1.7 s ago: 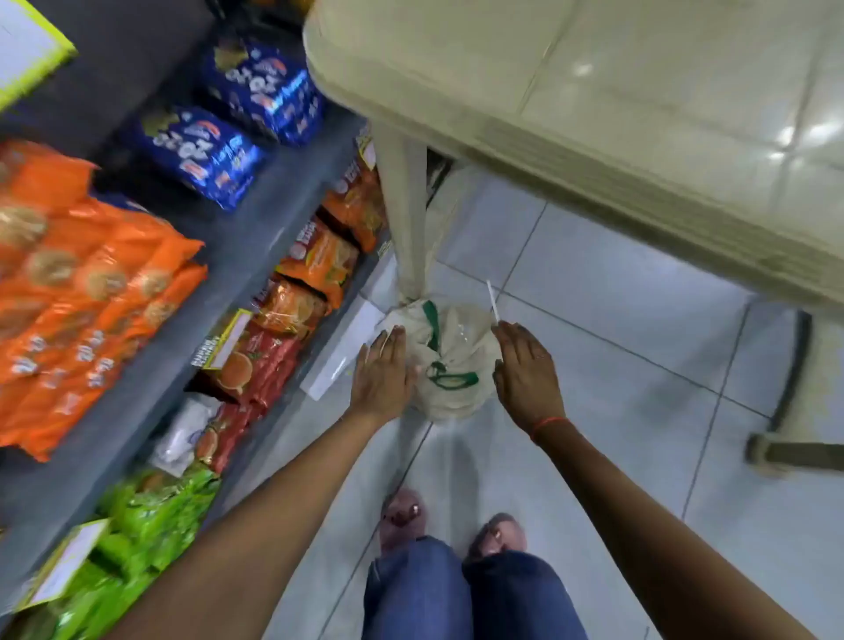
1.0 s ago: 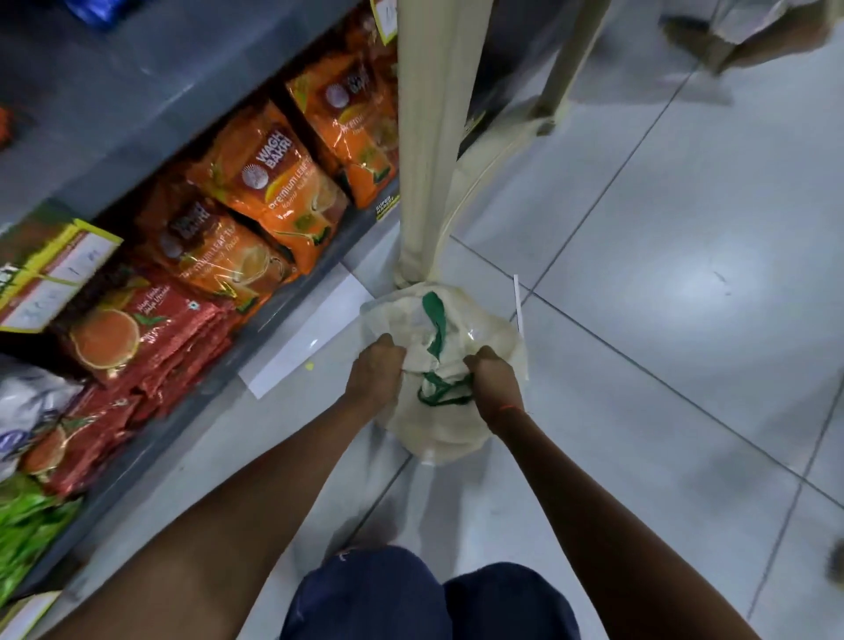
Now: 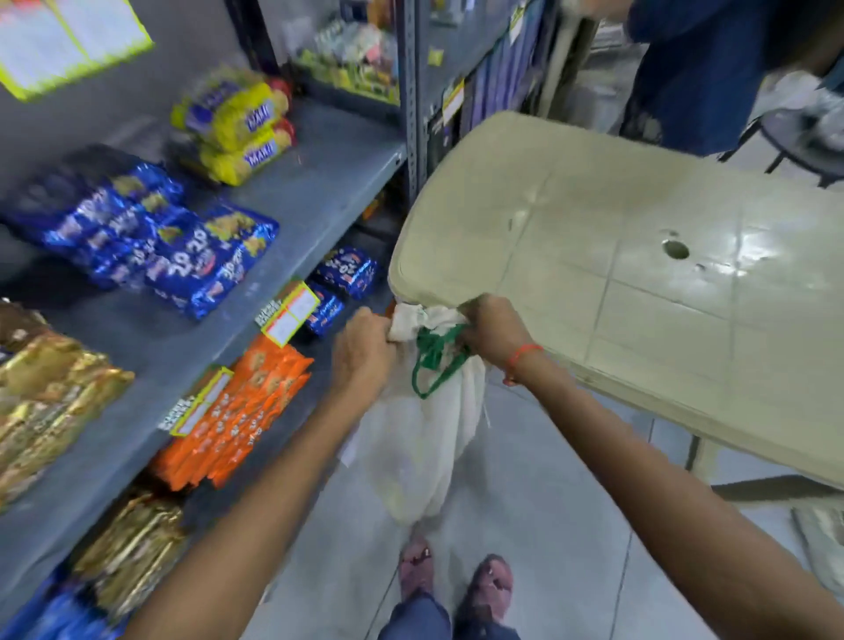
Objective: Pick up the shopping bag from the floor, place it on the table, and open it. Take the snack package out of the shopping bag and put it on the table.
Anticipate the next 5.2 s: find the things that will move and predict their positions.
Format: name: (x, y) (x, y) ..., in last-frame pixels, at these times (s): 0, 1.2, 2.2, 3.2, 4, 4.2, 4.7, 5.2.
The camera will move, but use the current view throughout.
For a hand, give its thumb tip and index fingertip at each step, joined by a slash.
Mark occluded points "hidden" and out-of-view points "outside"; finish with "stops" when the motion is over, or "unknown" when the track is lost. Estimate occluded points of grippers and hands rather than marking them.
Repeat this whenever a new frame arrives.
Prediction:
cream cloth bag with green handles: (422, 412) (526, 197) (498, 220) (496, 227) (499, 223) (508, 212) (504, 219) (493, 230)
left hand: (387, 327)/(387, 323) (498, 109)/(491, 119) (482, 183)/(485, 177) (496, 184)/(481, 174) (503, 190)/(498, 190) (504, 158)/(493, 162) (523, 210)/(512, 211) (450, 226)/(460, 184)
right hand: (470, 325)/(467, 330) (575, 111)/(570, 115) (568, 199)/(564, 195) (558, 196)/(557, 195) (531, 231)/(534, 236) (529, 234)/(534, 234) (534, 212)/(533, 217) (523, 293)/(557, 233)

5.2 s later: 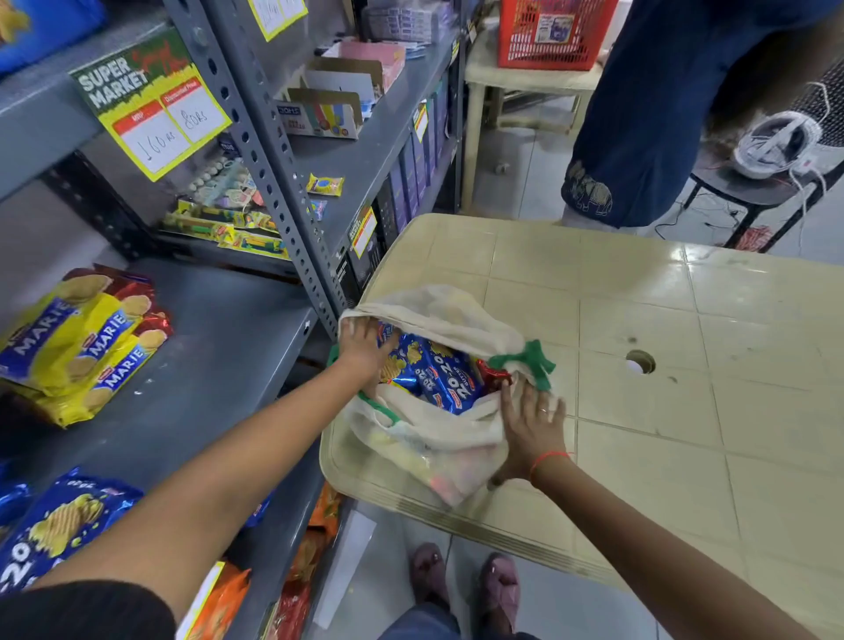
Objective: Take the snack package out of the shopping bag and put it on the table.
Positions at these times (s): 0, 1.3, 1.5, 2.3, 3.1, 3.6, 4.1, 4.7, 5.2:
blue 20-20 cookie pack: (446, 376) (446, 376) (446, 376) (440, 365) (595, 381) (613, 384) (616, 369) stops
yellow and red Marie biscuit pack: (491, 373) (491, 373) (491, 373) (491, 373) (491, 373) (491, 373) (485, 359) (439, 360) (463, 343)
left hand: (384, 393)/(389, 332) (405, 408)/(389, 325) (384, 427)/(378, 344) (450, 369)/(420, 366) (566, 379)/(566, 369) (593, 393)/(590, 377) (509, 345)/(461, 349) (433, 349)/(433, 353) (457, 313)/(446, 332)
right hand: (484, 485)/(512, 387) (437, 416)/(472, 347) (445, 448)/(473, 364) (431, 403)/(453, 394) (592, 374)/(594, 379) (609, 383)/(614, 373) (506, 352)/(498, 344) (490, 381)/(493, 372) (464, 327)/(455, 335)

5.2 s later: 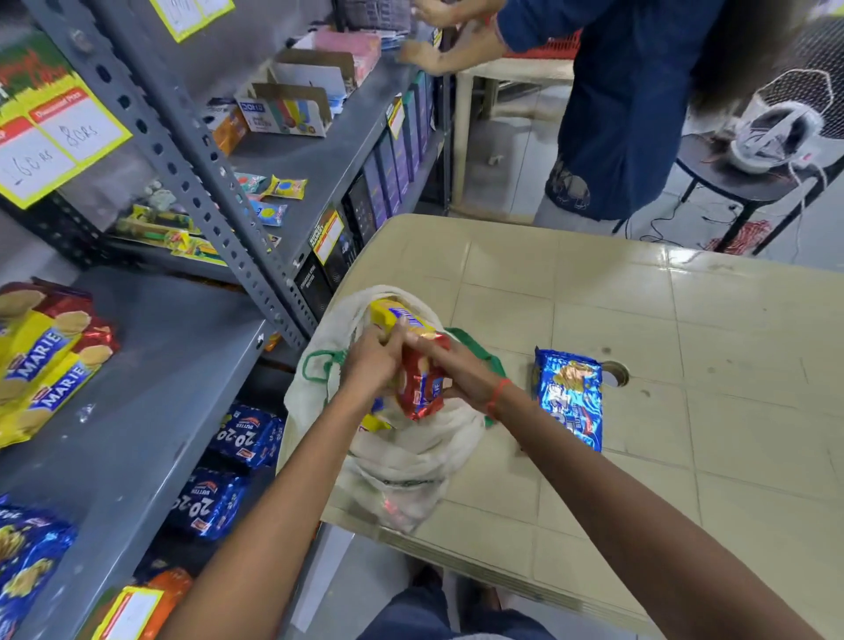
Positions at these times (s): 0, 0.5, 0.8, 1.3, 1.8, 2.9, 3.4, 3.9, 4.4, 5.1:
yellow and red Marie biscuit pack: (411, 359) (523, 431) (550, 532) (553, 486) (555, 495) stops
blue 20-20 cookie pack: (366, 372) (366, 372) (366, 372) (366, 372) (366, 372) (388, 388) (548, 380) (661, 398) (670, 399) (670, 399)
yellow and red Marie biscuit pack: (373, 421) (373, 421) (373, 421) (373, 421) (373, 421) (373, 421) (373, 421) (373, 421) (373, 421) (354, 417)
left hand: (407, 326)/(400, 345) (504, 398)/(481, 375) (548, 482)/(539, 466) (550, 445)/(542, 430) (421, 373)/(422, 372) (363, 351)/(355, 366) (547, 390)/(521, 346) (630, 415)/(626, 399) (507, 367)/(509, 360) (354, 439)/(315, 401)
right hand: (407, 345)/(402, 351) (579, 419)/(523, 423) (555, 507)/(550, 512) (562, 452)/(577, 455) (444, 374)/(446, 366) (395, 390)/(391, 397) (565, 381)/(564, 381) (687, 415)/(684, 399) (523, 366)/(516, 367) (363, 438)/(377, 431)

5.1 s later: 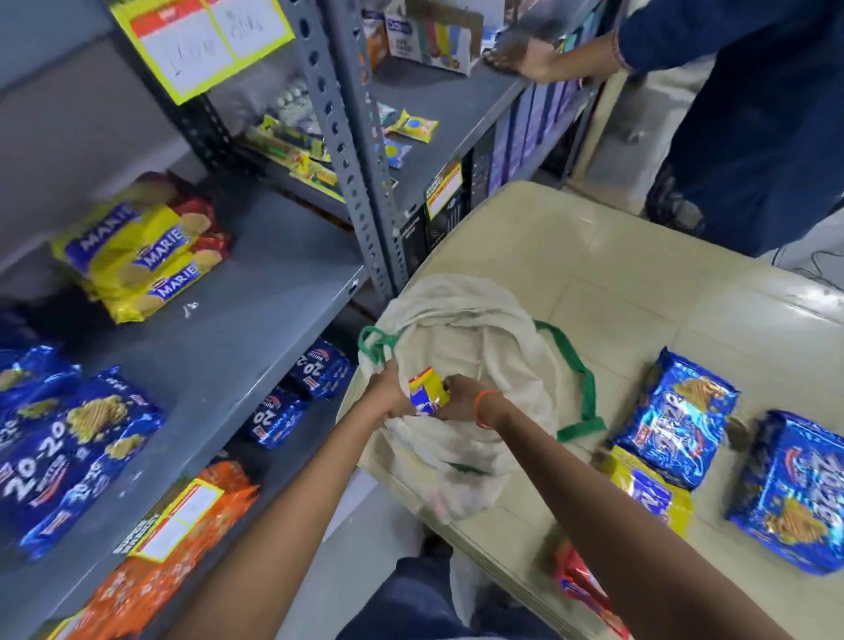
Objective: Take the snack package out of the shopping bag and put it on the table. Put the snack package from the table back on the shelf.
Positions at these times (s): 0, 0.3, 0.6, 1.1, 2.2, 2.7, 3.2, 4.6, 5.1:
cream cloth bag with green handles: (459, 383) (462, 388) (465, 416) (459, 389) stops
blue 20-20 cookie pack: (678, 418) (678, 418) (678, 418) (678, 418) (678, 418) (678, 418) (678, 418) (666, 425) (653, 420)
yellow and red Marie biscuit pack: (626, 534) (626, 534) (626, 534) (626, 534) (625, 543) (789, 637) outside stops
blue 20-20 cookie pack: (795, 491) (795, 491) (795, 491) (795, 491) (795, 491) (795, 491) (806, 480) (681, 409) (653, 389)
yellow and red Marie biscuit pack: (429, 392) (437, 389) (481, 349) (676, 485) outside stops
left hand: (421, 411)/(391, 359) (403, 410)/(391, 366) (430, 388)/(407, 340) (662, 467)/(638, 444) (633, 514)/(610, 491) (756, 601)/(751, 580) (807, 495)/(780, 488) (678, 423)/(637, 438) (641, 390)/(607, 399)
right hand: (430, 413)/(444, 409) (438, 397)/(451, 388) (485, 346)/(514, 326) (702, 441)/(697, 459) (666, 542)/(667, 541) (826, 614)/(830, 633) outside (702, 368)/(713, 371) (696, 371)/(695, 391)

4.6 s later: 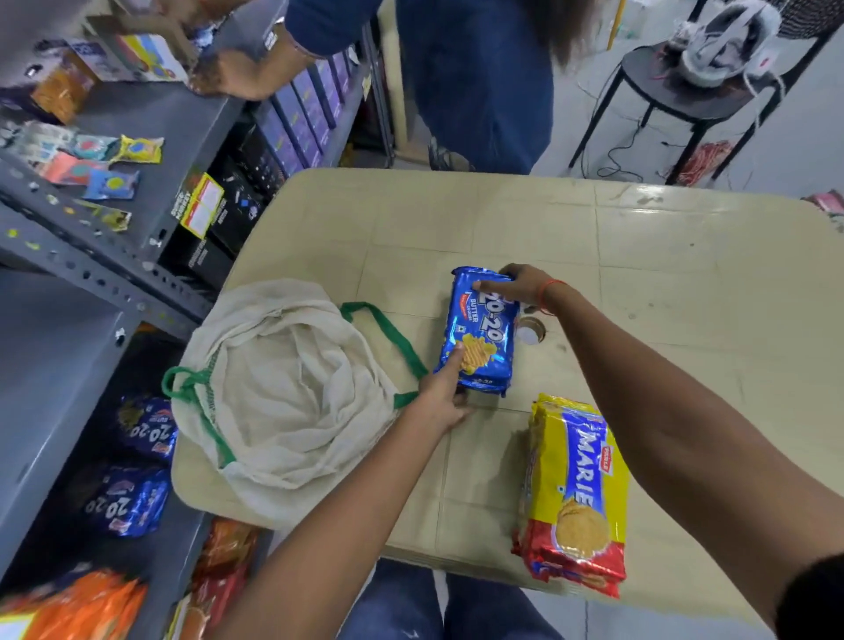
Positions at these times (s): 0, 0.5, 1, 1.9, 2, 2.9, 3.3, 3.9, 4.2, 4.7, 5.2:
blue 20-20 cookie pack: (475, 346) (429, 353) outside outside outside stops
yellow and red Marie biscuit pack: (578, 491) (578, 491) (578, 491) (578, 491) (578, 491) (578, 491) (581, 498) (540, 470) (407, 399) (4, 404) outside
blue 20-20 cookie pack: (481, 327) (417, 324) outside outside outside stops
yellow and red Marie biscuit pack: (561, 508) (561, 508) hidden hidden hidden hidden (550, 509) (521, 484) (403, 430) (89, 430) outside
left hand: (469, 341)/(458, 367) (389, 329)/(386, 346) outside outside outside (559, 373)/(527, 354) (621, 460)/(570, 436) (557, 422)/(523, 403) (392, 352)/(379, 357) outside/(18, 412) outside
right hand: (473, 286)/(496, 284) (434, 293)/(453, 310) outside/(83, 414) outside outside (542, 455)/(488, 484) (561, 533)/(505, 541) (566, 486)/(544, 497) (442, 395)/(446, 422) (68, 329)/(119, 348) outside

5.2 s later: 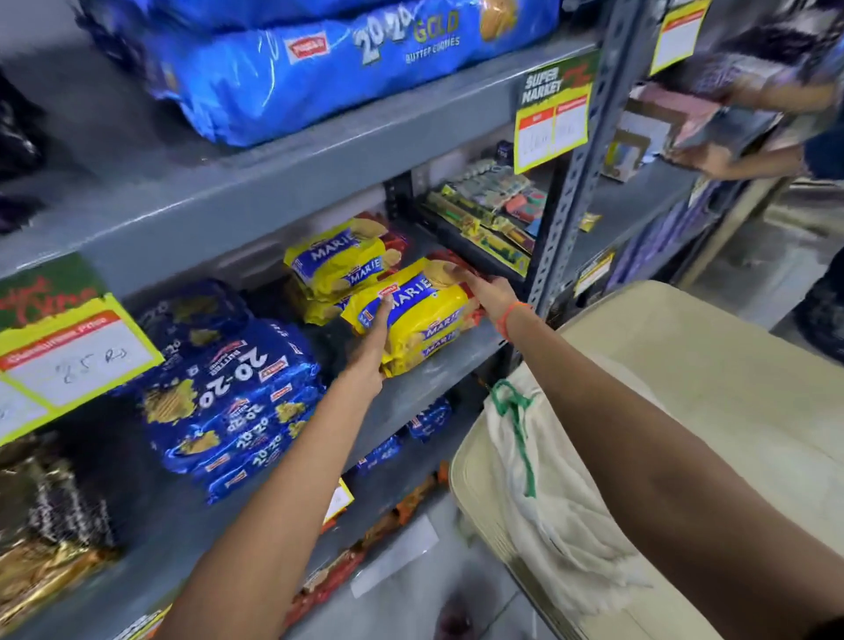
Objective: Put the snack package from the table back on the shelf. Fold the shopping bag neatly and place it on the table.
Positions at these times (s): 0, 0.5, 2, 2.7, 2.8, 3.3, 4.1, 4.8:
cream cloth bag with green handles: (574, 495) (574, 495) (607, 481) (765, 440) (824, 397) (813, 407) (681, 522) (691, 468)
left hand: (393, 287)/(390, 318) (479, 337)/(411, 320) (605, 371)/(596, 372) (630, 243)/(626, 253) (662, 208)/(670, 211) (575, 309)/(574, 307) (482, 492)/(483, 496) (587, 392)/(561, 375)
right hand: (447, 268)/(456, 289) (525, 338)/(528, 354) (688, 539)/(680, 533) outside outside outside outside (843, 552)/outside

